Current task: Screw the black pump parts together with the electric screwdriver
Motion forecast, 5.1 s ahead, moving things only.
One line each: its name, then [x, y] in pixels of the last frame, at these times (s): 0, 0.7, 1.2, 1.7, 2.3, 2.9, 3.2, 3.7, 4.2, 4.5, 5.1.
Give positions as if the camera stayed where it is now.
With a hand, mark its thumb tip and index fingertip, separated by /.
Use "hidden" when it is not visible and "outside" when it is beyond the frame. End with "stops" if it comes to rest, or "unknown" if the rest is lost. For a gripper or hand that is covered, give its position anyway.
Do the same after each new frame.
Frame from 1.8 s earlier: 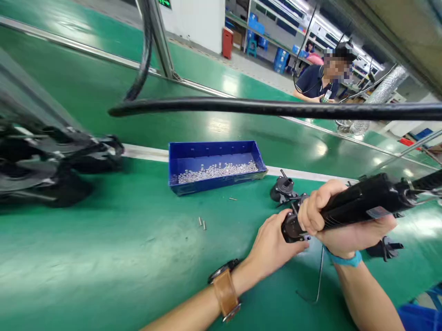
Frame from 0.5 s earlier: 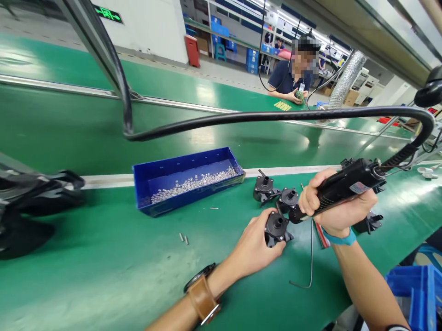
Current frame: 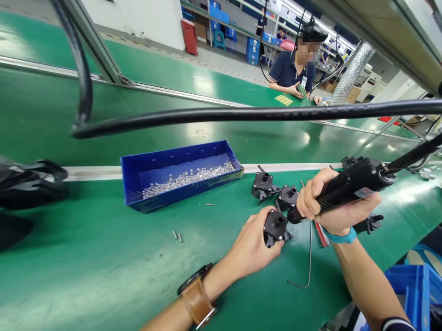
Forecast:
black electric screwdriver: [337, 189] [337, 190] [337, 190] [331, 180] [320, 179] [316, 178] [318, 179] [318, 180] [317, 180] [318, 180] [336, 177]
left hand: [278, 241]/[279, 218] [277, 242]/[279, 217] [278, 241]/[280, 218] [277, 250]/[280, 222] stops
right hand: [368, 189]/[318, 197] [371, 187]/[316, 195] [368, 188]/[313, 194] [368, 174]/[306, 180] [352, 172]/[295, 182] [344, 171]/[294, 185] [347, 174]/[293, 188] [347, 177]/[291, 186] [345, 177]/[292, 188] [342, 177]/[290, 187] [397, 173]/[318, 181]

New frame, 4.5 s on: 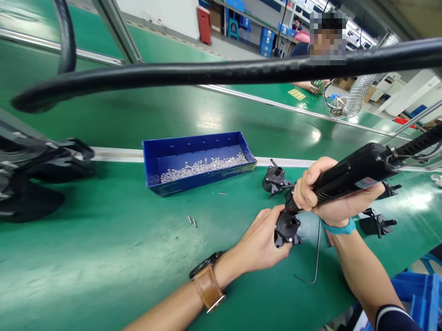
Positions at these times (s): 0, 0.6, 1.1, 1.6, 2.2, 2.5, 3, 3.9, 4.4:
black electric screwdriver: [343, 177] [364, 175] [371, 227] [357, 240] [364, 233] [368, 229] [366, 229] outside outside
black pump housing: [287, 229] [288, 227] [287, 227] [285, 238] [287, 231] [288, 227] [288, 227] [285, 235] [305, 261]
left hand: [286, 243]/[292, 218] [286, 244]/[292, 215] [286, 245]/[294, 218] [288, 244]/[293, 232] [289, 244]/[293, 217] [289, 241]/[295, 220] [288, 243]/[294, 218] [286, 246]/[287, 213] [290, 262]/[309, 236]
right hand: [370, 176]/[312, 182] [437, 175]/[345, 178] outside/[346, 227] [425, 233]/[346, 244] [381, 245]/[342, 252] [378, 262]/[342, 242] [371, 268]/[341, 247] outside outside

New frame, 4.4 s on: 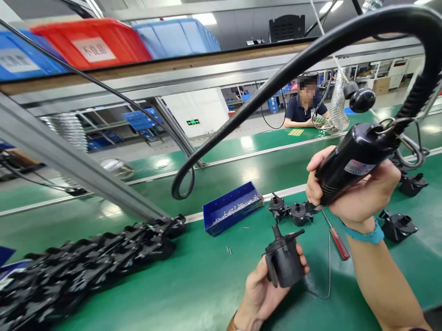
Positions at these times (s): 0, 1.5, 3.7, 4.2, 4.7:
black electric screwdriver: [349, 165] [357, 163] hidden [415, 162] [395, 160]
black pump housing: [285, 259] [289, 238] hidden hidden hidden
black pump housing: [301, 213] [301, 213] [302, 214] [295, 228] [290, 242]
left hand: [267, 257]/[293, 242] [290, 245]/[296, 233] [305, 229]/[307, 210] [288, 231]/[289, 211] [295, 256]/[287, 224]
right hand: [377, 149]/[322, 166] [388, 149]/[321, 165] unknown

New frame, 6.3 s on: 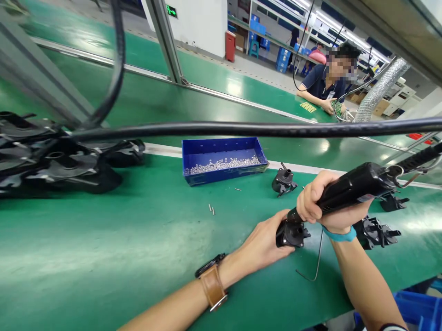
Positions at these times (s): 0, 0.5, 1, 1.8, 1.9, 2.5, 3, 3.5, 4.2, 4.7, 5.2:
black electric screwdriver: [342, 193] [340, 190] [337, 188] [339, 176] [333, 177] [336, 183] [331, 199] [336, 195] [337, 193] [337, 193] [341, 192]
left hand: [291, 247]/[296, 218] [291, 245]/[296, 221] [291, 250]/[291, 217] [299, 251]/[290, 213] [298, 249]/[289, 213] [294, 247]/[292, 214] [301, 258]/[289, 225] [297, 242]/[284, 231] [299, 242]/[283, 230] [300, 243]/[285, 232] [299, 243]/[284, 226]
right hand: [389, 190]/[317, 199] [388, 188]/[316, 198] [382, 181]/[316, 193] [362, 160]/[347, 160] [352, 160]/[342, 160] [379, 170]/[330, 176] [368, 197]/[311, 193] [372, 189]/[314, 192] [372, 189]/[316, 194] [377, 191]/[316, 194] [381, 189]/[320, 193]

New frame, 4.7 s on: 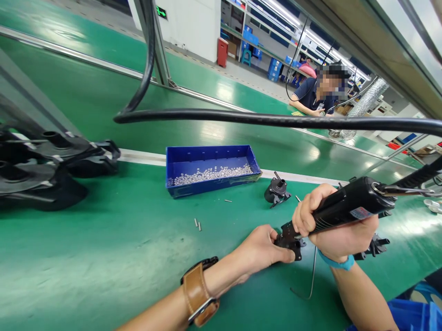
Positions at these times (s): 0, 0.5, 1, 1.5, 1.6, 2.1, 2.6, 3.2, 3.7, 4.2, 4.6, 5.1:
black electric screwdriver: [337, 208] [340, 207] [335, 206] [334, 205] [335, 205] [336, 206] [336, 205] [344, 204] [382, 199] [403, 202] [381, 188] [318, 188]
red-handled screwdriver: [298, 198] [298, 198] [298, 198] [298, 198] [298, 198] [298, 198] [298, 198] [298, 198] [298, 198] [298, 198] [298, 198] [308, 211]
left hand: [296, 258]/[280, 247] [295, 258]/[279, 240] [295, 258]/[278, 240] [295, 258]/[281, 241] [295, 259]/[281, 241] [295, 258]/[281, 242] [296, 258]/[280, 242] [295, 257]/[278, 239] [291, 271]/[292, 219] [289, 263]/[294, 223] [285, 257]/[291, 220] [284, 259]/[294, 227]
right hand: [376, 206]/[316, 209] [379, 204]/[319, 207] [370, 199]/[316, 207] [373, 200]/[318, 209] [372, 199]/[317, 208] [372, 203]/[317, 209] [375, 206]/[317, 208] [382, 202]/[324, 202] [432, 198]/[354, 194] outside/[377, 192] [421, 177]/[348, 175] [337, 176]/[308, 177]

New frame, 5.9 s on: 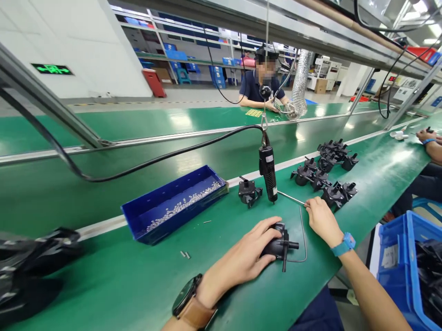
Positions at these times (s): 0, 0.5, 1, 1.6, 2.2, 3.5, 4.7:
red-handled screwdriver: [304, 204] [335, 286] [332, 303] [327, 300] stops
left hand: [270, 257]/[283, 243] [287, 270]/[280, 236] [278, 254]/[271, 253] [273, 253]/[270, 251] stops
right hand: [309, 208]/[305, 209] [353, 302]/[343, 284] [340, 318]/[330, 302] [330, 305]/[323, 304] [333, 303]/[329, 318] [325, 306]/[330, 306] [331, 301]/[329, 320]

